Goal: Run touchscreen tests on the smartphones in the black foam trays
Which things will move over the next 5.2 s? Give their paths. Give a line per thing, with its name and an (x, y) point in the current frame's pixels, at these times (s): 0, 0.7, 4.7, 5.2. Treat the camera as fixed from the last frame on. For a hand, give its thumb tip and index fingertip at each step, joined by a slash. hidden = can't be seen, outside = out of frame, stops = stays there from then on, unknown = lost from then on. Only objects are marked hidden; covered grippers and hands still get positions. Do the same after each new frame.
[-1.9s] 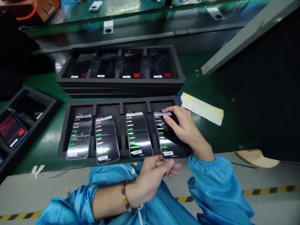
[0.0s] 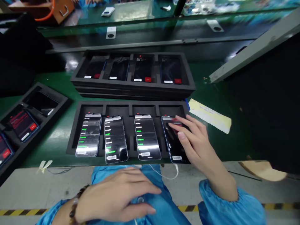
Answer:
black foam tray with four phones: (31, 117) (31, 117) (2, 155) outside
left hand: (156, 211)/(164, 192) (114, 160)/(113, 144) outside outside
right hand: (178, 135)/(167, 125) (152, 147)/(142, 133) unknown

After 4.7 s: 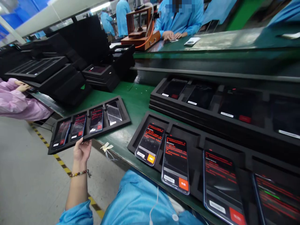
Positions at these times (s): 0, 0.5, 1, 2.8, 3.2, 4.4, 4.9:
black foam tray with four phones: (88, 123) (82, 127) (122, 100) (236, 91) stops
left hand: (83, 138)/(81, 137) (72, 143)/(71, 140) (96, 114)/(98, 111) (145, 115)/(142, 113) (149, 110)/(144, 107) (153, 95)/(151, 99) unknown

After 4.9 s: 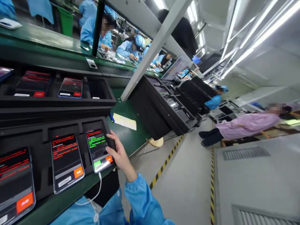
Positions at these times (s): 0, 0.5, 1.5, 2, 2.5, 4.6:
white earphone cable: (88, 202) (88, 202) (88, 202) outside outside hidden
right hand: (105, 148)/(106, 136) (101, 156)/(106, 136) (102, 134)/(99, 126) (99, 130)/(94, 128) (62, 141)/(58, 141) (59, 142)/(60, 135)

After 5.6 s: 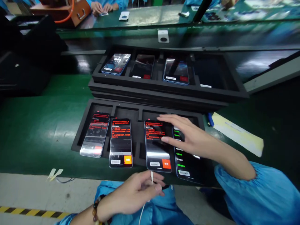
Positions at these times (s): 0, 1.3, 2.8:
white earphone cable: (143, 207) (129, 204) (148, 204)
left hand: (164, 189)/(165, 183) (130, 177)/(128, 179) (157, 169)/(159, 179)
right hand: (164, 139)/(159, 120) (235, 145)/(208, 139) (155, 130)/(149, 118)

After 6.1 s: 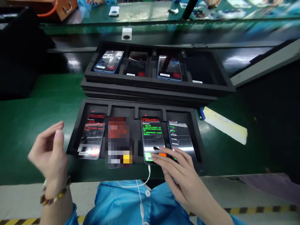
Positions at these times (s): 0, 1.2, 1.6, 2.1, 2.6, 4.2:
white earphone cable: (138, 187) (148, 214) (132, 200) (132, 206) (133, 199) (130, 187)
left hand: (61, 131)/(61, 126) (136, 172)/(144, 181) (108, 174)/(120, 175) (106, 173)/(122, 172) (110, 169)/(124, 170) (77, 138)/(81, 141)
right hand: (166, 168)/(151, 158) (150, 150)/(142, 140) (111, 129)/(115, 120) (112, 124)/(115, 119) (112, 122)/(114, 119) (216, 140)/(205, 135)

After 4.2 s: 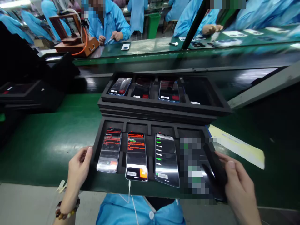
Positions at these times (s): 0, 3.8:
left hand: (93, 146)/(93, 150) (139, 197)/(147, 174)

